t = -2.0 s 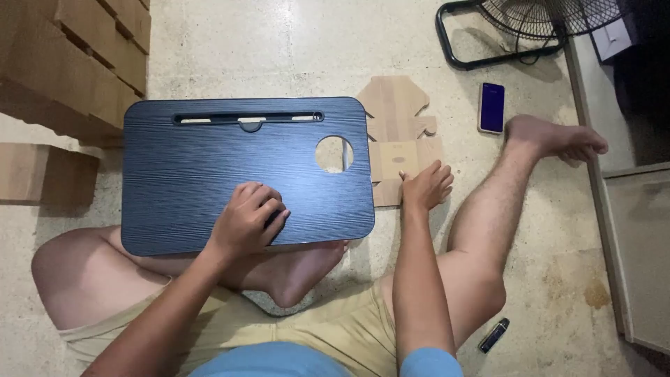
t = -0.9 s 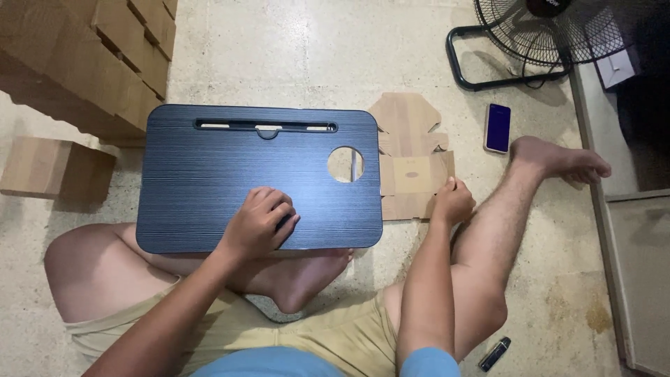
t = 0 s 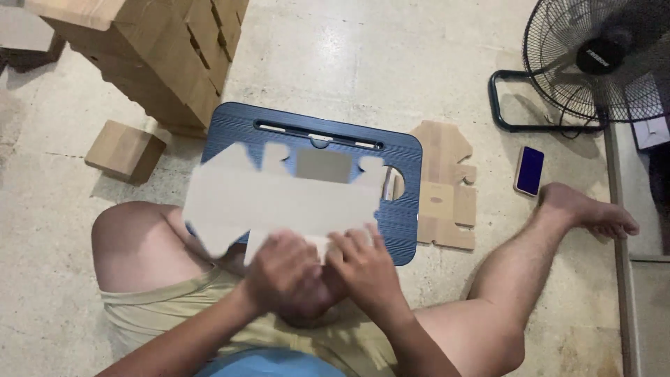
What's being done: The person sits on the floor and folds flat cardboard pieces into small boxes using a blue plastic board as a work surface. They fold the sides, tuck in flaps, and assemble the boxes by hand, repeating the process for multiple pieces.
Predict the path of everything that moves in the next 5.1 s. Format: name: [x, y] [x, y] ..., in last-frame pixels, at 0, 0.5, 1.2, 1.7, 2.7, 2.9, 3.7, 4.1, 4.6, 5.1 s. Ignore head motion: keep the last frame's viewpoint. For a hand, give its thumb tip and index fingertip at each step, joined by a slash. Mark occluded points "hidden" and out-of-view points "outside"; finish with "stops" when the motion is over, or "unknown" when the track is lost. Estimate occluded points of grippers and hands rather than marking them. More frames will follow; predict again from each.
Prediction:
flat die-cut cardboard box blank: [288, 206] [300, 202] [302, 202] [303, 203] [303, 203] [305, 205] [305, 204] [301, 207] [298, 211] [293, 208]
left hand: [317, 279]/[314, 274] [318, 217]/[329, 183] [249, 185]/[233, 151] [246, 185]/[232, 151] [264, 190]/[255, 156] [263, 190]/[255, 155] [327, 234]/[334, 195] [269, 205]/[266, 171] [266, 207]/[265, 173] [327, 234]/[331, 196]
right hand: [337, 259]/[333, 251] [302, 197]/[318, 164] [352, 198]/[372, 169] [256, 216]/[270, 178] [354, 202]/[378, 171] [273, 224]/[294, 180] [354, 196]/[378, 167] [314, 215]/[331, 181] [348, 220]/[369, 188] [367, 270]/[359, 244]

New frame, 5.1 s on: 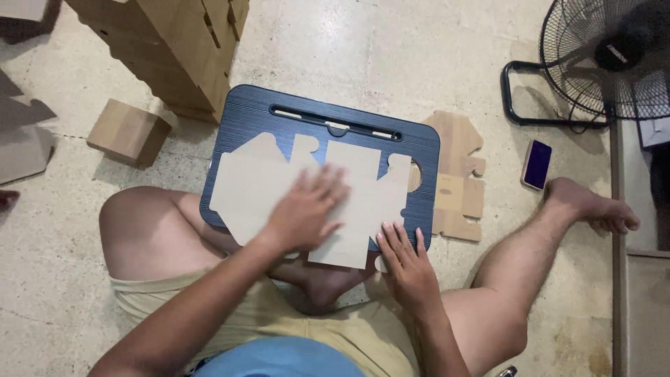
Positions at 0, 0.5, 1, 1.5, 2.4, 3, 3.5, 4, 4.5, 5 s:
flat die-cut cardboard box blank: [312, 197] [314, 197] [314, 196] [314, 196] [325, 198] [325, 195] [326, 196] [326, 195] [338, 196] [343, 194]
left hand: [346, 224]/[351, 186] [355, 227]/[368, 194] [355, 226]/[368, 193] [357, 227]/[368, 194] [324, 217]/[333, 184] [328, 215]/[338, 181] [327, 217]/[338, 184] [328, 216]/[339, 184] [329, 216]/[341, 183] [308, 186]/[312, 164]
right hand: [384, 261]/[379, 235] [386, 231]/[404, 204] [389, 243]/[401, 228] [387, 218]/[413, 193] [383, 220]/[400, 181] [344, 209]/[359, 179] [340, 210]/[358, 177] [341, 208]/[361, 174] [420, 221]/[414, 217] [426, 218]/[419, 214]

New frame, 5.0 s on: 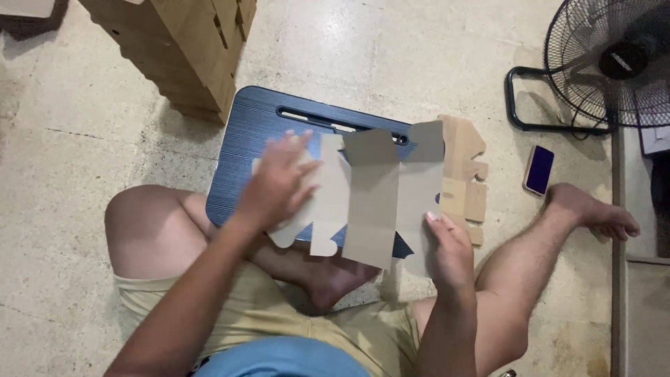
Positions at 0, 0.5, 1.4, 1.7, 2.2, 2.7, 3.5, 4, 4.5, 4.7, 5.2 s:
flat die-cut cardboard box blank: [349, 196] [334, 189] [336, 198] [337, 198] [336, 198] [334, 198] [334, 197] [337, 193] [354, 198] [345, 198] [337, 195]
left hand: [314, 188]/[318, 165] [283, 168]/[298, 158] [348, 233]/[340, 168] [343, 220]/[344, 173] [336, 213]/[343, 170] [337, 211]/[341, 170] [313, 215]/[294, 185] [339, 225]/[313, 189] [375, 255]/[387, 200] [368, 232]/[369, 190] [352, 241]/[359, 210]
right hand: [431, 222]/[424, 217] [333, 214]/[344, 186] [342, 207]/[356, 172] [338, 234]/[356, 197] [342, 217]/[358, 183] [345, 175]/[367, 144] [333, 238]/[360, 200] [335, 235]/[367, 196] [403, 228]/[395, 202] [398, 221]/[413, 195] [318, 241]/[345, 199]

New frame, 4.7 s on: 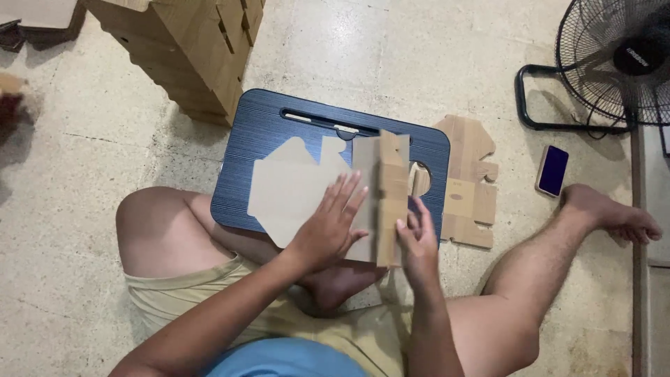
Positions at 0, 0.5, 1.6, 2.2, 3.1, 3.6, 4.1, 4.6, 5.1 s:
flat die-cut cardboard box blank: [345, 199] [337, 196] [351, 197] [359, 199] [358, 196] [361, 196] [360, 195] [364, 195] [357, 196]
left hand: [368, 233]/[369, 190] [353, 241]/[360, 211] [257, 167]/[285, 171] [346, 210]/[348, 172] [350, 258]/[331, 187] [360, 205]/[339, 149] [352, 226]/[335, 169] [349, 260]/[337, 192] [350, 236]/[331, 189]
right hand: [399, 222]/[415, 195] [318, 241]/[344, 199] [369, 218]/[389, 188] [347, 210]/[354, 181] [341, 195]/[346, 162] [341, 195]/[346, 162] [341, 194]/[348, 162] [342, 194]/[348, 162] [370, 204]/[375, 173]

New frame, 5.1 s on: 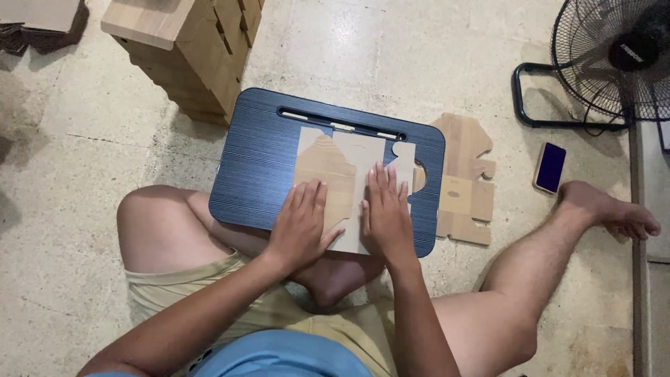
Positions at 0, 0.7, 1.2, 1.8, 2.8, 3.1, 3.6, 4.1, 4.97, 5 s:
flat die-cut cardboard box blank: [351, 192] [325, 188] [320, 186] [311, 194] [311, 192] [312, 192] [310, 191] [317, 195] [330, 197] [329, 197]
left hand: [344, 232]/[324, 185] [256, 207]/[267, 177] [341, 214]/[342, 174] [326, 222]/[335, 188] [359, 261]/[376, 227] [361, 255]/[376, 227] [360, 255]/[375, 227] [307, 212]/[316, 197] [320, 214]/[330, 195] [320, 214]/[330, 196]
right hand: [363, 200]/[368, 169] [362, 202]/[365, 174] [359, 207]/[364, 178] [389, 255]/[376, 223] [378, 225]/[398, 178] [401, 193]/[410, 163] [384, 218]/[379, 202] [392, 219]/[402, 192] [344, 204]/[352, 185] [342, 209]/[351, 186]

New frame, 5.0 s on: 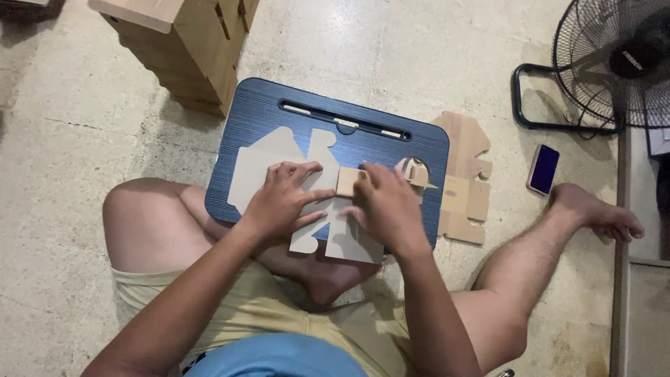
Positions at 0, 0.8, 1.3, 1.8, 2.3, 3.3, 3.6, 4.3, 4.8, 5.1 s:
left hand: [323, 213]/[333, 194] [324, 213]/[332, 195] [320, 198]/[326, 191] [290, 192]/[298, 180] [290, 193]/[298, 179] [289, 193]/[294, 177] [290, 193]/[294, 177] [264, 194]/[266, 187] [262, 193]/[262, 186] [259, 189]/[256, 185]
right hand: [346, 209]/[356, 185] [330, 280]/[327, 218] [351, 223]/[364, 186] [332, 231]/[341, 191] [312, 165]/[316, 116] [285, 255]/[292, 200] [309, 227]/[305, 206] [276, 198]/[282, 149] [283, 157]/[281, 123] [273, 188]/[277, 170]

